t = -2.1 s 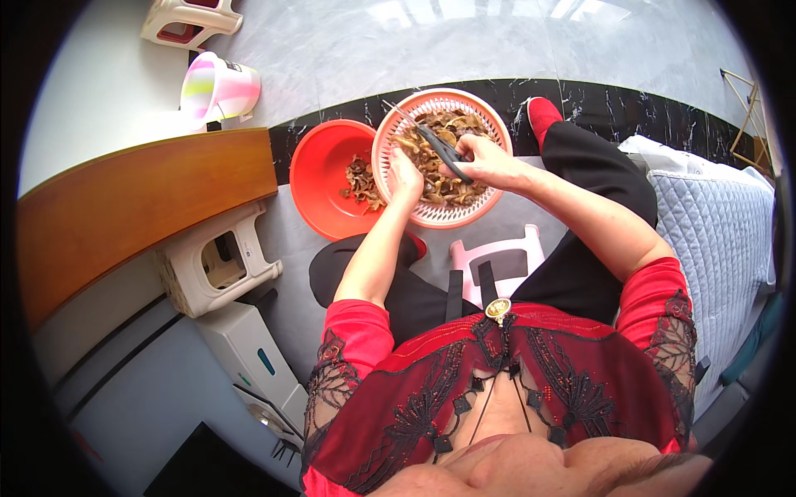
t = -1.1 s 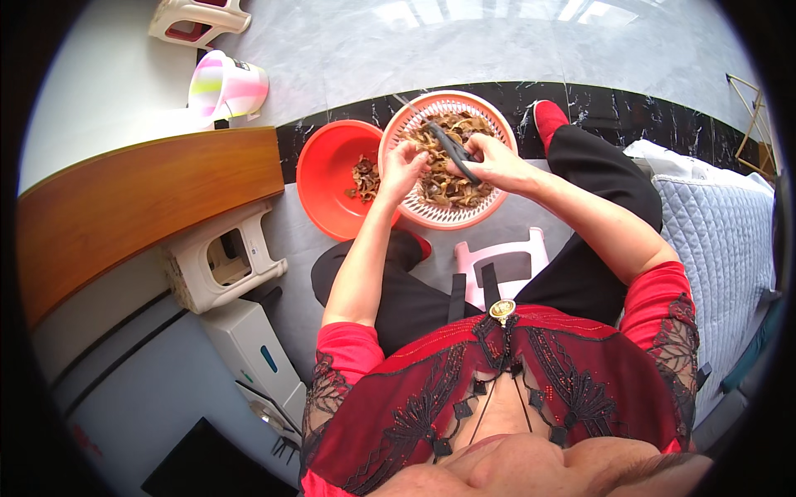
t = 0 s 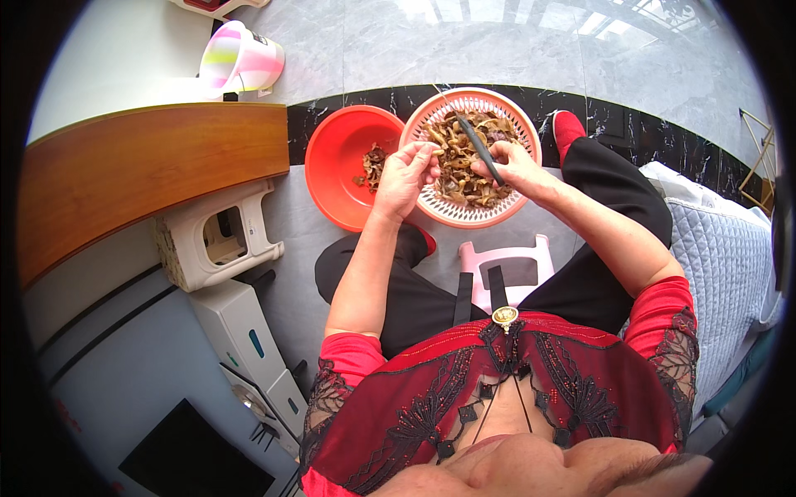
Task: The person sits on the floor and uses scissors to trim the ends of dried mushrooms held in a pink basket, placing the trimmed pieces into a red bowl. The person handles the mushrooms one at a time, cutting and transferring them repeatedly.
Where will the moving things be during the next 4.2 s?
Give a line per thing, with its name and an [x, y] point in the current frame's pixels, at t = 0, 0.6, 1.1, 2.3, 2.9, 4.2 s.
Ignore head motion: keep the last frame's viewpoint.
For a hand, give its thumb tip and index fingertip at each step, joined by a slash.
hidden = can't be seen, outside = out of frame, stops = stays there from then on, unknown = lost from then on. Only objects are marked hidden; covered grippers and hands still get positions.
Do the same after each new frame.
black-handled scissors: [471, 137] [469, 134] [468, 134] [475, 124] [480, 126] [482, 120]
dried mushroom with thick pale stem: hidden hidden hidden [469, 177] [470, 164] [467, 161]
left hand: [428, 147]/[435, 150] [361, 160]/[353, 156] [428, 154]/[427, 154] [469, 167]/[476, 167] [465, 154]/[477, 148] [462, 148]/[472, 147]

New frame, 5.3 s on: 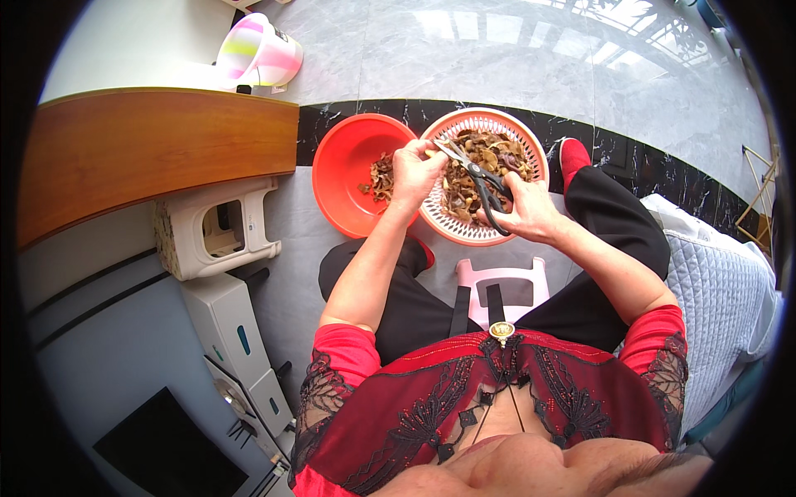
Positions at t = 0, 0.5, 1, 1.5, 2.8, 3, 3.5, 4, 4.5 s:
left hand: [448, 152]/[447, 147] [447, 154]/[446, 149] [447, 155]/[445, 150] [446, 153]/[443, 150] [436, 149]/[446, 154] [437, 157]/[444, 164] [436, 155]/[442, 163] [438, 154]/[444, 164] [440, 153]/[447, 158]

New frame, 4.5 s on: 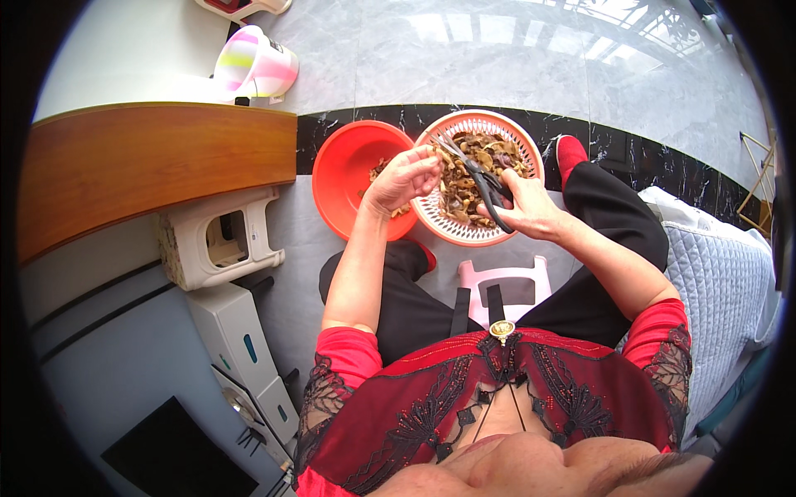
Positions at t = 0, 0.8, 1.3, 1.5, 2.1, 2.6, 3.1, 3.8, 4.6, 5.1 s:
black-handled scissors: [476, 174] [474, 180] [472, 184] [471, 188] [471, 188] [470, 188] [480, 208] [487, 179] stops
dried mushroom with thick pale stem: [438, 153] [428, 158] [427, 163] [427, 166] [427, 166] [429, 165] [447, 186] [384, 182] hidden hidden
left hand: [434, 156]/[440, 161] [429, 162]/[435, 171] [428, 168]/[434, 181] [433, 173]/[436, 184] [435, 175]/[438, 183] [438, 177]/[446, 181] [453, 193]/[458, 194] [377, 182]/[373, 170] [444, 198]/[444, 193] [454, 186]/[447, 183]
right hand: [484, 210]/[509, 197] [482, 218]/[507, 192] [481, 224]/[505, 196] [482, 227]/[506, 196] [480, 228]/[504, 201] [481, 224]/[503, 200] [484, 236]/[509, 227] [488, 199]/[506, 205] stops

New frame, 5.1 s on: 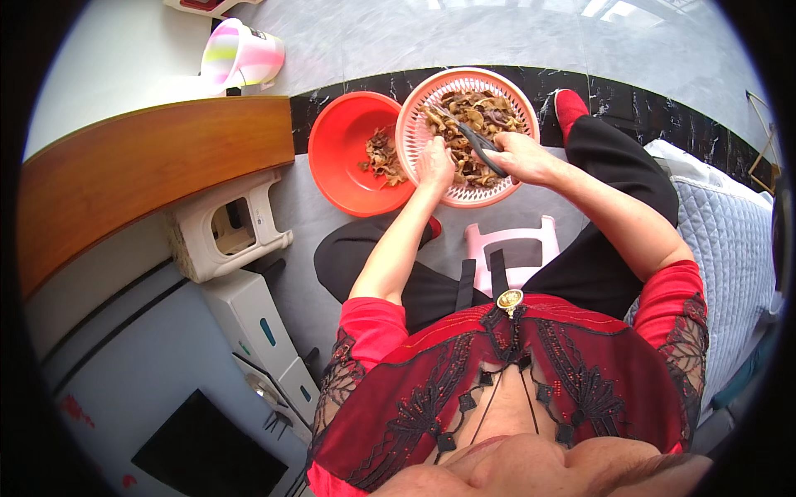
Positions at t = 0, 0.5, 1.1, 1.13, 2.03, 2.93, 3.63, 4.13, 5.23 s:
black-handled scissors: [471, 137] [475, 130] [466, 145] [465, 145] [472, 131] [471, 130] [474, 126] [471, 112] [471, 117]
dark brown dried mushroom: hidden [433, 145] [415, 122] [416, 124] [420, 132] hidden hidden hidden hidden
dried mushroom with broad brown cap: hidden hidden hidden hidden hidden hidden [431, 153] [456, 143] [449, 144]
left hand: [449, 149]/[441, 146] [425, 142]/[437, 136] [419, 128]/[422, 128] [420, 128]/[422, 129] [407, 128]/[423, 121] [439, 172]/[437, 165] [435, 152]/[435, 152] [441, 137]/[450, 137] [439, 131]/[450, 132]
right hand: [475, 152]/[502, 163] [481, 152]/[507, 149] [481, 169]/[506, 156] [481, 170]/[506, 158] [480, 153]/[504, 152] [475, 149]/[498, 150] [473, 148]/[493, 150] [469, 155]/[477, 141] [474, 158]/[481, 145]

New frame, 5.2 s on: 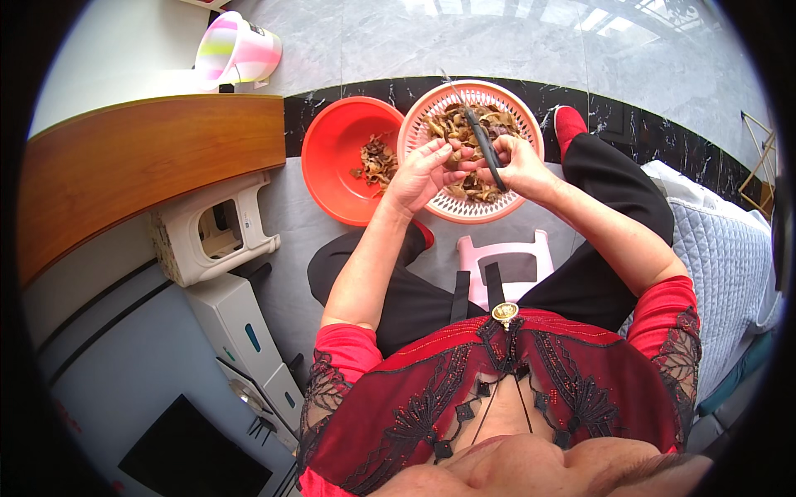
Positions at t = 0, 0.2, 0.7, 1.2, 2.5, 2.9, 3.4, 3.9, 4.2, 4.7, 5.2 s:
black-handled scissors: [479, 132] [474, 132] [486, 123] [483, 125] [470, 150] [471, 149] [483, 148] [477, 152] [481, 162] stops
dried mushroom with broad brown cap: [455, 158] [443, 156] [453, 166] [477, 178] [434, 150] [427, 149] [433, 145] [449, 154] [460, 158] [463, 159] [471, 161]
left hand: [446, 145]/[457, 146] [438, 142]/[449, 144] [447, 152]/[465, 160] [472, 178]/[479, 174] [435, 153]/[434, 140] [424, 140]/[428, 137] [429, 151]/[429, 133] [446, 157]/[446, 142] [455, 157]/[456, 143] [461, 159]/[462, 148] [469, 156]/[470, 146]
right hand: [480, 174]/[486, 161] [480, 174]/[490, 158] [477, 163]/[490, 152] [480, 165]/[491, 154] [486, 171]/[499, 161] [488, 168]/[502, 157] [500, 168]/[509, 149] [507, 155]/[507, 149] [469, 153]/[467, 147] [466, 160]/[467, 161] [470, 155]/[469, 157]

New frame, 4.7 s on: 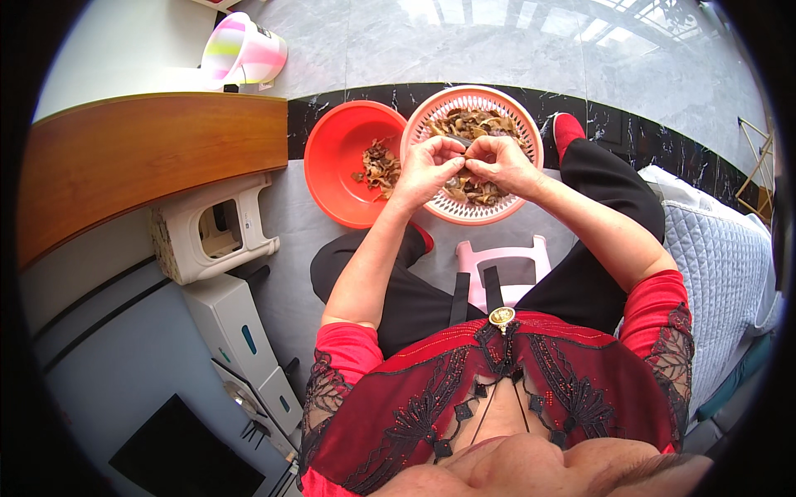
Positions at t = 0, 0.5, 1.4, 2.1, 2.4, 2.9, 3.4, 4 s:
dried mushroom with broad brown cap: [464, 162] [472, 164] [458, 139] [423, 133] [461, 159] [389, 148] hidden hidden
left hand: [463, 161]/[463, 150] [470, 158]/[472, 149] [441, 136]/[440, 122] [417, 136]/[420, 123] [465, 165]/[472, 151] [391, 157]/[391, 150] [391, 150]/[390, 142] [457, 188]/[454, 173]
right hand: [468, 163]/[468, 164] [472, 158]/[470, 160] [485, 131]/[485, 132] [492, 126]/[491, 127] [469, 157]/[465, 152] [494, 161]/[490, 147] [513, 171]/[506, 153] [509, 176]/[509, 159]

